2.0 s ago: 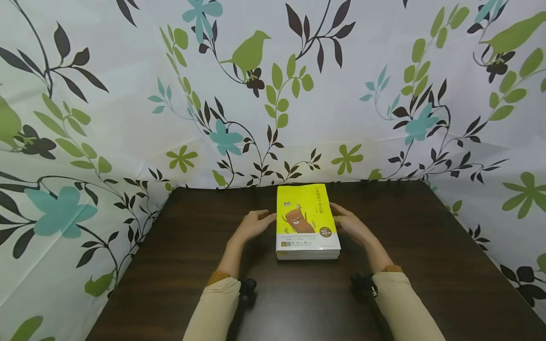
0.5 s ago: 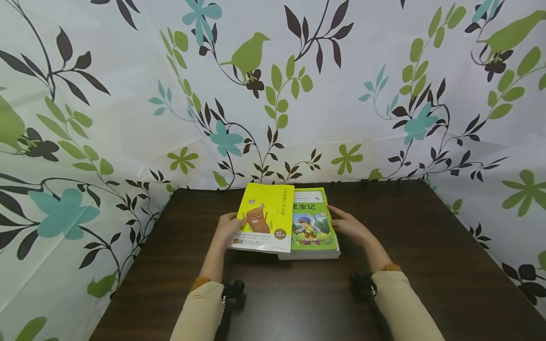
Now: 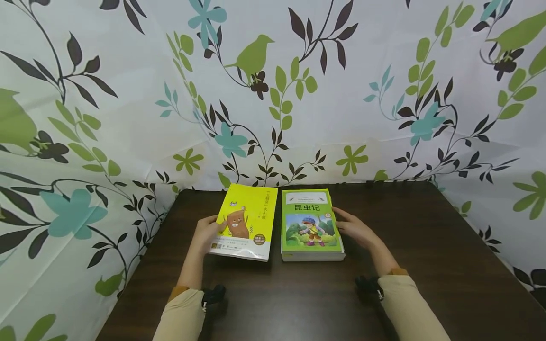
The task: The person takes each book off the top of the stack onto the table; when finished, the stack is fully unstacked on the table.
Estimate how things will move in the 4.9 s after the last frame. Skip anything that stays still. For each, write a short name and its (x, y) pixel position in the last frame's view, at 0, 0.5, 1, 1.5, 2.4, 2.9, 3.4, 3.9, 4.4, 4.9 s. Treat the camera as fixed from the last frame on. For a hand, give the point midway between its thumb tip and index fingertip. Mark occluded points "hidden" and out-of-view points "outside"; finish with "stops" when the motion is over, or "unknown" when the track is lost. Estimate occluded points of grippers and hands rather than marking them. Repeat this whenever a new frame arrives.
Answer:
yellow book with brown stump character: (246, 220) (230, 218) (214, 218) (208, 219) (201, 221) stops
green book with cartoon child: (311, 222) (311, 222) (311, 222) (311, 222) (311, 222) (311, 222) (311, 222) (311, 222) (307, 221) (296, 221)
left hand: (218, 221) (201, 221) (186, 223) (177, 225) (173, 231) (194, 212) (243, 215) (286, 232) (285, 235) (272, 229)

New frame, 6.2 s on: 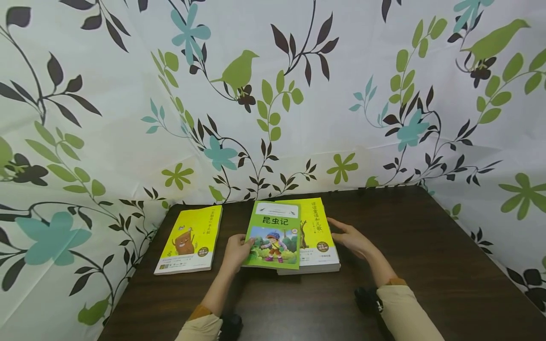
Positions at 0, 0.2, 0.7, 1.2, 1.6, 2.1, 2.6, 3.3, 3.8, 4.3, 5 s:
green book with cartoon child: (273, 234) (267, 233) (253, 231) (247, 234) stops
yellow book with tree and swing: (311, 233) (311, 233) (311, 233) (311, 233) (311, 233) (311, 233) (311, 233) (299, 234) (309, 230) (320, 224) (346, 224)
left hand: (249, 242) (241, 239) (227, 240) (219, 242) (220, 245) (225, 236) (253, 220) (273, 234) stops
right hand: (329, 229) (329, 229) (328, 229) (328, 229) (328, 230) (328, 229) (326, 228) (327, 232) (335, 226) (348, 222) (377, 225)

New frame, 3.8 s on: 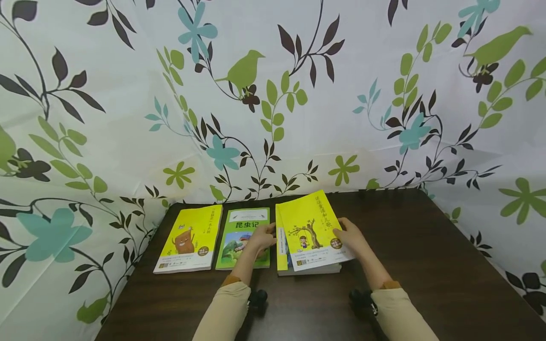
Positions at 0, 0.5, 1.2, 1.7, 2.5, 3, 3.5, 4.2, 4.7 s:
yellow book with tree and swing: (313, 230) (325, 225) (350, 226) (362, 227) (359, 234) stops
dark colorful adventure book: hidden (303, 234) (303, 234) (303, 234) (303, 234) (303, 234) (310, 234) (321, 235) (327, 232)
right hand: (336, 228) (349, 223) (378, 227) (393, 230) (391, 238) (350, 226) (328, 239) (340, 237) (349, 234)

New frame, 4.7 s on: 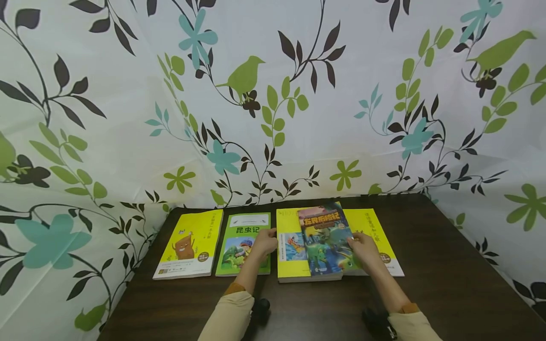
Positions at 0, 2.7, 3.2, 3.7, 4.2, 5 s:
dark colorful adventure book: (328, 239) hidden (421, 240) stops
yellow book with blue picture and white panel: (295, 244) (295, 244) (295, 244) (295, 244) (308, 243) (299, 239)
left hand: (272, 239) (273, 239) (273, 240) (273, 240) (286, 243) (276, 235)

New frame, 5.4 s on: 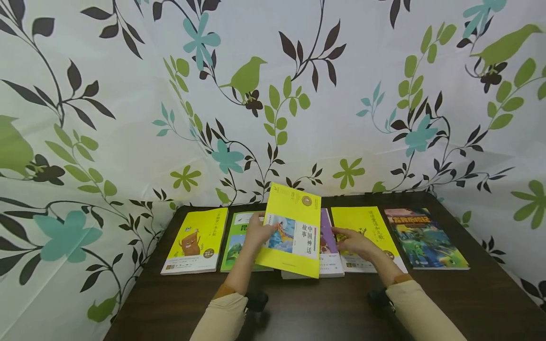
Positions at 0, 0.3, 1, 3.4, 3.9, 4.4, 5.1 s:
yellow book with blue picture and white panel: (290, 230) (282, 233) (254, 246) (159, 332) (158, 340) (167, 331) (167, 331)
left hand: (269, 222) (259, 224) (224, 238) (127, 325) (119, 330) (129, 313) (242, 242)

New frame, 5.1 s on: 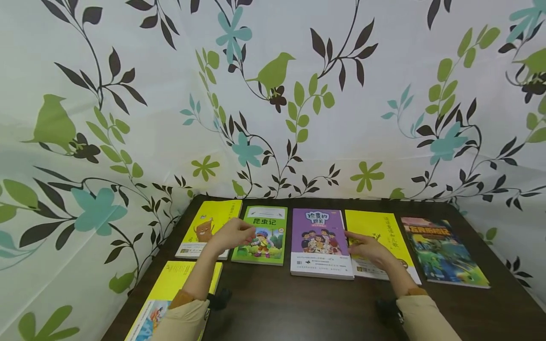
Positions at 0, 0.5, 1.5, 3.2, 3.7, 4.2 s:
purple book with cartoon family: (320, 241) (320, 241) (312, 239) (253, 278) (251, 294) (250, 309)
left hand: (253, 234) (289, 248) (287, 246) (222, 286) unknown

